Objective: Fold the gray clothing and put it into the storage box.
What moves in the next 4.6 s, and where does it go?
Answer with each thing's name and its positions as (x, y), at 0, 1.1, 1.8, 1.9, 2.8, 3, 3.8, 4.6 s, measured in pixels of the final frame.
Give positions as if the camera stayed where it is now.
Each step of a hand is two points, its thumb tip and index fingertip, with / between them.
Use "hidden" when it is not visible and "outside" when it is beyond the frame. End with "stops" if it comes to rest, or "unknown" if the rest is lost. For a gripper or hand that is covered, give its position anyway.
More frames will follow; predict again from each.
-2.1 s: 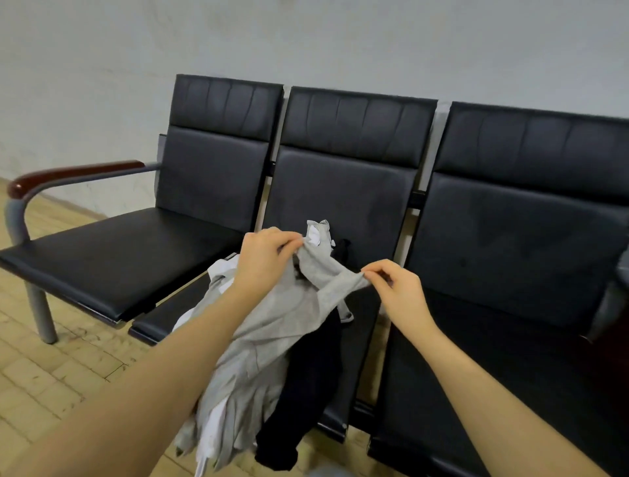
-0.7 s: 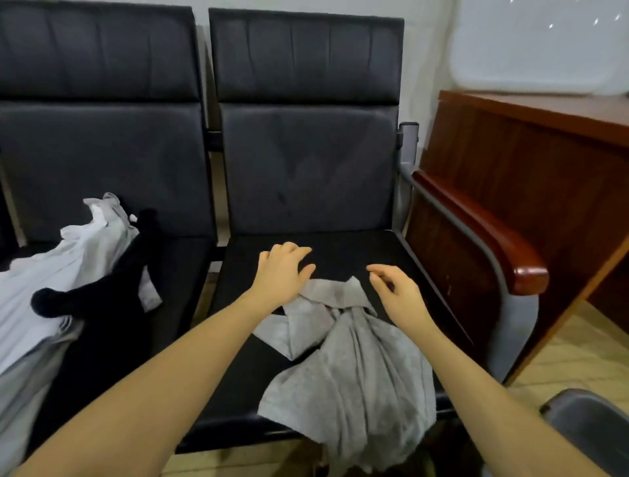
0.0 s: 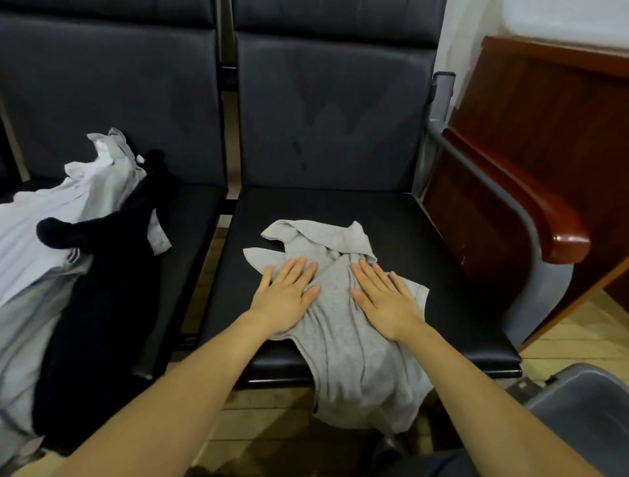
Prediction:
gray tank top: (342, 329) (347, 300) (347, 291) (348, 293) (323, 315) (310, 317) (331, 300) (332, 329)
left hand: (315, 285)/(314, 259) (261, 300)/(265, 300) (262, 301)/(264, 296) (263, 300)/(264, 299) (273, 255)/(274, 252) (282, 249)/(284, 248) (384, 308)/(376, 295) (352, 274)/(351, 269)
right hand: (353, 288)/(353, 261) (283, 307)/(288, 312) (287, 303)/(294, 306) (278, 309)/(290, 314) (336, 293)/(341, 271) (315, 290)/(315, 271) (389, 299)/(381, 294) (365, 285)/(360, 281)

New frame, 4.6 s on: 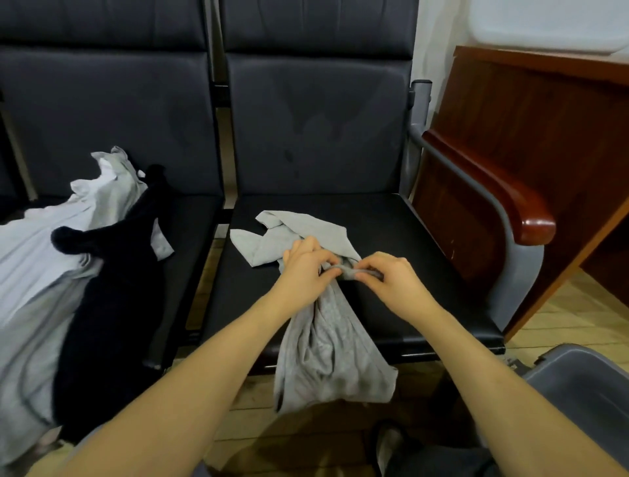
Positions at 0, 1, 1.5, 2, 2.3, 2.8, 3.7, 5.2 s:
gray tank top: (324, 315) (296, 250) (309, 203) (316, 244) (319, 252) (335, 256) (349, 332) (325, 326)
left hand: (341, 264)/(340, 260) (235, 99)/(247, 92) outside (169, 6)/(193, 19) (185, 64)/(176, 73) (163, 4)/(163, 16) (226, 163)/(224, 170) (264, 242)/(265, 243)
right hand: (353, 274)/(349, 270) (399, 88)/(391, 96) outside outside/(490, 11) (471, 98)/(473, 86) (566, 11)/(548, 24) (497, 161)/(496, 146) (381, 242)/(379, 241)

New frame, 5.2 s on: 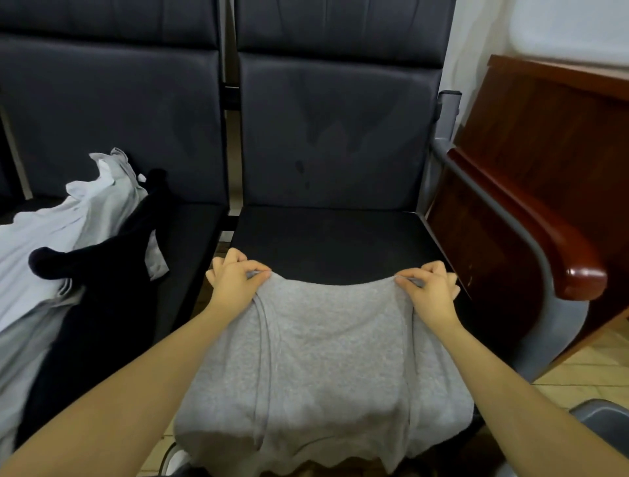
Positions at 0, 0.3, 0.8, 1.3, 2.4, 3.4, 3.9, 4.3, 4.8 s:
gray tank top: (329, 369) (329, 325) (329, 312) (331, 365) (327, 318) (320, 324) (317, 325) (316, 322) (336, 325)
left hand: (267, 269)/(268, 269) (269, 209)/(269, 212) (270, 199)/(265, 204) (245, 289)/(239, 299) (273, 321)/(264, 292) (243, 328)/(245, 325) (250, 347)/(251, 342) (237, 295)/(232, 282) (239, 301)/(230, 278)
right hand: (397, 276)/(395, 274) (395, 216)/(394, 217) (414, 214)/(408, 215) (436, 318)/(430, 320) (383, 323)/(388, 307) (399, 331)/(397, 331) (371, 346)/(374, 345) (325, 315)/(325, 287) (346, 321)/(345, 295)

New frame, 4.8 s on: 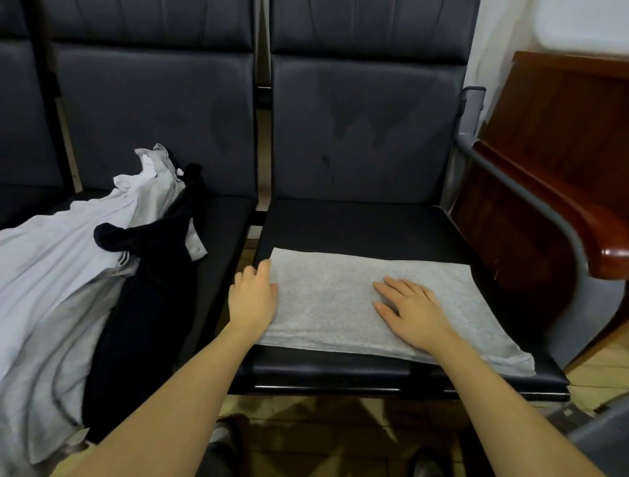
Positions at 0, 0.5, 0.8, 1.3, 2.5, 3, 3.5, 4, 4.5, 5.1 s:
gray tank top: (366, 305) (347, 311) (349, 312) (397, 320) (387, 315) (387, 310) (385, 306) (394, 307) (387, 316) (381, 326)
left hand: (274, 280)/(265, 258) (272, 247)/(272, 222) (312, 249)/(316, 224) (423, 271)/(429, 241) (373, 283)/(376, 265) (370, 310)/(378, 287) (366, 315)/(366, 287) (383, 335)/(378, 298) (369, 329)/(359, 303) (348, 288)/(346, 267)
right hand: (376, 300)/(374, 277) (325, 304)/(329, 278) (347, 296)/(346, 276) (432, 306)/(422, 297) (404, 286)/(411, 269) (390, 295)/(389, 280) (393, 298)/(392, 298) (428, 295)/(428, 285) (402, 324)/(401, 322) (413, 309)/(417, 282)

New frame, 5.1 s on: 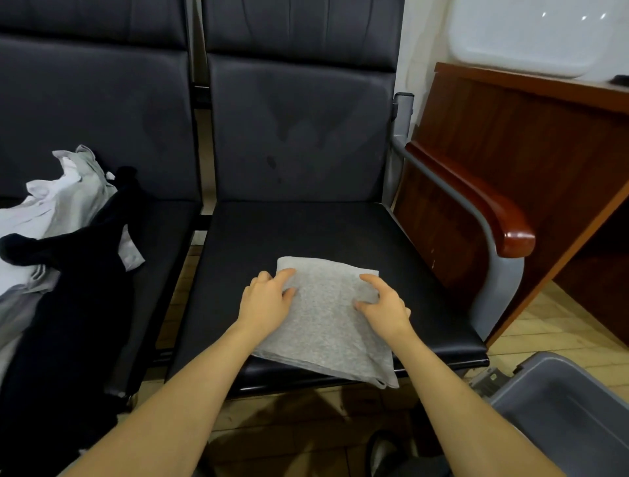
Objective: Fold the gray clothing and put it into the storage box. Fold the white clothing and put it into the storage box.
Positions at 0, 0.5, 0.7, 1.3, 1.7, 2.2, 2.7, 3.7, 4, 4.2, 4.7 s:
gray tank top: (326, 318) (340, 299) (385, 290) outside outside outside outside hidden hidden hidden hidden
left hand: (294, 285)/(292, 265) (302, 263)/(299, 237) (341, 238)/(336, 209) (628, 344)/(620, 314) outside outside outside (280, 238)/(282, 205) (63, 268)/(67, 249) outside outside
right hand: (357, 299)/(360, 274) (379, 265)/(371, 246) (426, 253)/(419, 231) outside outside outside outside (338, 234)/(334, 219) (143, 232)/(146, 222) (30, 249)/(35, 233) outside

